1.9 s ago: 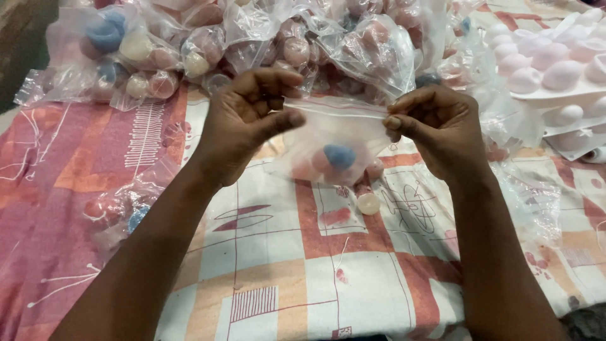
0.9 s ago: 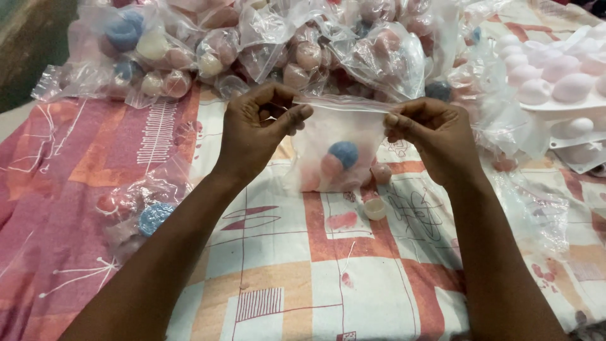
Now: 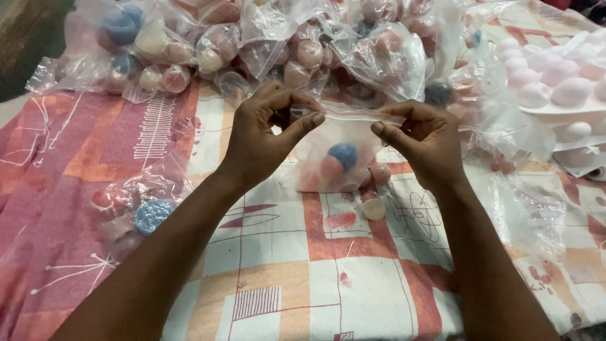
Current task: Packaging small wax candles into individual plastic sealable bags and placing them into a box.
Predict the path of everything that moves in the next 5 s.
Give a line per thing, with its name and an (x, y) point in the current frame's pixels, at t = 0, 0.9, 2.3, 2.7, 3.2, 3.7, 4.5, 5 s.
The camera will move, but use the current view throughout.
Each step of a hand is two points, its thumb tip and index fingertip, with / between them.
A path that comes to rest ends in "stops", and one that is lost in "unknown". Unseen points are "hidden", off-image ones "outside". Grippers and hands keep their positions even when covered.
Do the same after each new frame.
zip bag with blue and pink round candles: (339, 152) (334, 154) (321, 141) (321, 149) (296, 138) outside hidden hidden
zip bag with blue disc and red candles: (140, 208) (140, 208) (140, 208) (140, 208) (140, 208) (140, 208) (140, 208) (195, 236)
left hand: (321, 120)/(317, 114) (336, 128)/(329, 114) (304, 103)/(296, 91) (284, 105)/(294, 110) (292, 125)/(286, 115) outside outside (207, 234)/(176, 181)
right hand: (379, 128)/(380, 117) (358, 131)/(361, 125) (350, 111)/(342, 102) (369, 117)/(355, 113) (359, 122)/(346, 113) (308, 217)/(299, 201) (221, 172)/(226, 159) (213, 208)/(202, 198)

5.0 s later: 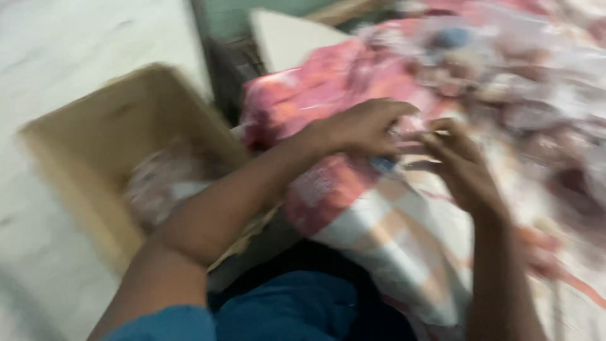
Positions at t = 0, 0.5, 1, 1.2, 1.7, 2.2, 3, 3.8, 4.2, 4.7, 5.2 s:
zip bag with blue disc and red candles: (390, 152) (173, 238) hidden hidden hidden hidden hidden hidden hidden hidden hidden
small red-striped zip bag of pink candles: (539, 118) (539, 118) (539, 118) (539, 118) (539, 118) (525, 133) (505, 171) (494, 186) (515, 201) stops
left hand: (406, 152)/(416, 110) (169, 215)/(155, 224) (261, 133)/(268, 106) (397, 142)/(411, 123) (529, 123)/(579, 82) (510, 144)/(538, 126) (516, 161)/(508, 160) (520, 172)/(510, 167) (545, 189)/(567, 184) (535, 178)/(528, 183) (542, 179)/(536, 179)
right hand: (430, 138)/(426, 129) (208, 224)/(206, 219) (270, 147)/(267, 136) (405, 149)/(412, 131) (487, 185)/(493, 181) (482, 188)/(483, 183) (529, 179)/(534, 167) (553, 195)/(547, 184) (546, 205)/(553, 205) (535, 199)/(533, 197) (565, 184)/(549, 196)

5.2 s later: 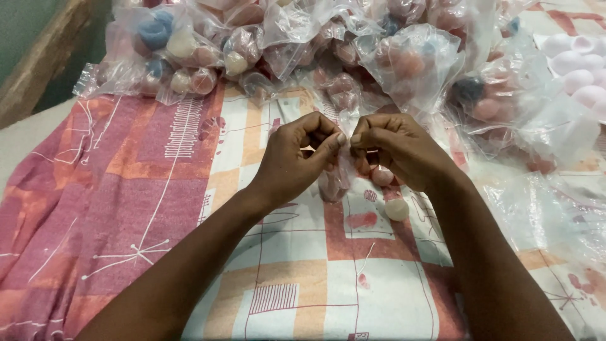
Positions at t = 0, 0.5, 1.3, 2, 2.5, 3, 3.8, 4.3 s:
small red-striped zip bag of pink candles: (338, 169) (341, 161) (341, 159) (334, 115) (315, 112) (326, 117) (326, 116) (332, 115)
large dusty pink candle: hidden hidden hidden (397, 132) (367, 188) stops
small peach candle: (365, 160) (365, 160) (365, 160) (365, 160) (365, 160) (380, 146) (327, 120) (330, 121)
left hand: (342, 140)/(339, 141) (338, 129)/(335, 135) (349, 142)/(351, 141) (307, 100)/(315, 102) (280, 88)/(296, 98) (291, 97)/(311, 101) (289, 101)/(319, 104) (290, 101)/(321, 108)
right hand: (360, 133)/(359, 150) (363, 132)/(366, 144) (346, 168)/(346, 137) (402, 148)/(391, 118) (398, 142)/(395, 131) (364, 159)/(368, 134) (380, 177)/(373, 161) (376, 156)/(374, 131)

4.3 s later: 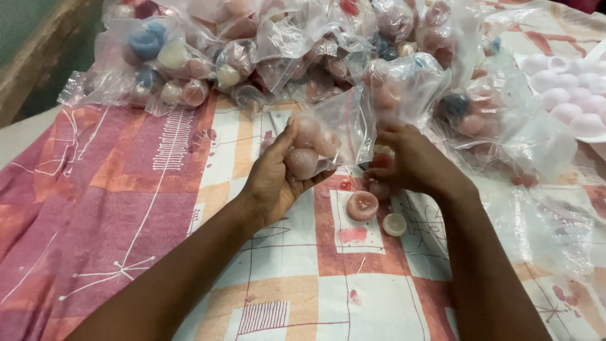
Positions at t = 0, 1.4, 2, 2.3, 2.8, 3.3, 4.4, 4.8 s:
small red-striped zip bag of pink candles: (329, 135) (335, 184) (344, 186) (347, 181) (351, 174) (344, 175) (325, 182) (327, 177)
small teal candle: (365, 165) (337, 172) (345, 171) (348, 167) (352, 164) (350, 161) (331, 169) (334, 164)
left hand: (289, 122)/(318, 128) (319, 143)/(320, 134) (326, 157)/(323, 148) (322, 158)/(317, 151) (322, 149)/(314, 143) (320, 146)/(315, 139) (324, 155)/(317, 149) (323, 151)/(316, 145)
right hand: (372, 175)/(370, 151) (379, 145)/(381, 136) (385, 148)/(380, 123) (387, 144)/(381, 121) (386, 151)/(391, 146) (374, 149)/(380, 143) (339, 152)/(342, 143) (346, 149)/(351, 136)

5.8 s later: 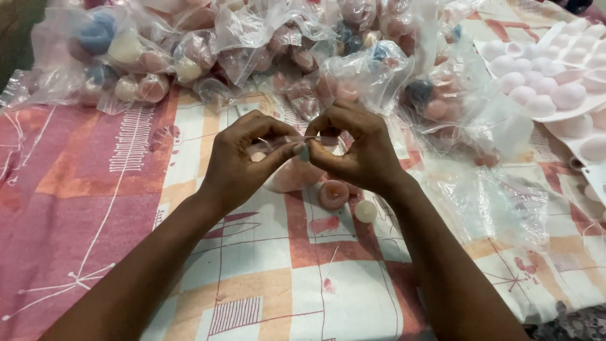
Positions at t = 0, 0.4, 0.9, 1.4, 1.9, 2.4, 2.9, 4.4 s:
small red-striped zip bag of pink candles: (294, 166) (302, 158) (305, 149) (261, 140) (111, 215) (78, 230) stops
frosted zip bag of pink and mauve candles: hidden hidden hidden hidden (345, 109) (321, 117) (315, 148) (318, 134)
small teal candle: (303, 152) (305, 148) (307, 141) (266, 137) (120, 216) (111, 221) stops
mauve round candle: hidden hidden hidden hidden hidden (344, 138) (333, 170) (329, 157)
left hand: (297, 151)/(294, 136) (295, 144)/(289, 135) (280, 133)/(271, 128) (248, 96)/(249, 96) (151, 161)/(140, 157) (273, 147)/(269, 114) (268, 133)/(266, 122) (248, 105)/(250, 108)
right hand: (311, 146)/(315, 137) (329, 133)/(331, 129) (345, 126)/(349, 121) (332, 130)/(333, 126) (358, 123)/(380, 116) (361, 101)/(364, 102) (359, 122)/(356, 108) (369, 128)/(365, 117)

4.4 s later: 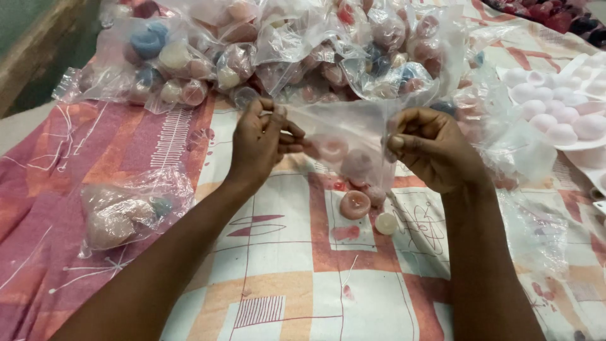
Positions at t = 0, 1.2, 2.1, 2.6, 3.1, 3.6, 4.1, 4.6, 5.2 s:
frosted zip bag of pink and mauve candles: (346, 144) (334, 163) (342, 179) (370, 162) (367, 146) (349, 188) (346, 193) (349, 199) (358, 201)
mauve round candle: (358, 166) hidden hidden (382, 148) (396, 132) (354, 155) (402, 161) hidden hidden
speckled pink ball candle: (375, 195) (375, 195) (375, 195) (375, 195) (375, 195) hidden hidden hidden (381, 164)
left hand: (285, 112)/(286, 115) (328, 152)/(330, 145) (338, 158)/(334, 145) (340, 194)/(338, 131) (334, 167)/(330, 146) (335, 218)/(338, 161) (347, 190)/(346, 137) (341, 186)/(356, 170) (345, 180)/(345, 172)
right hand: (400, 141)/(396, 129) (340, 150)/(343, 162) (346, 191)/(346, 165) (398, 116)/(376, 124) (412, 103)/(384, 125) (368, 134)/(356, 154) (391, 169)/(389, 162) (396, 201)/(388, 187) (391, 185)/(376, 155)

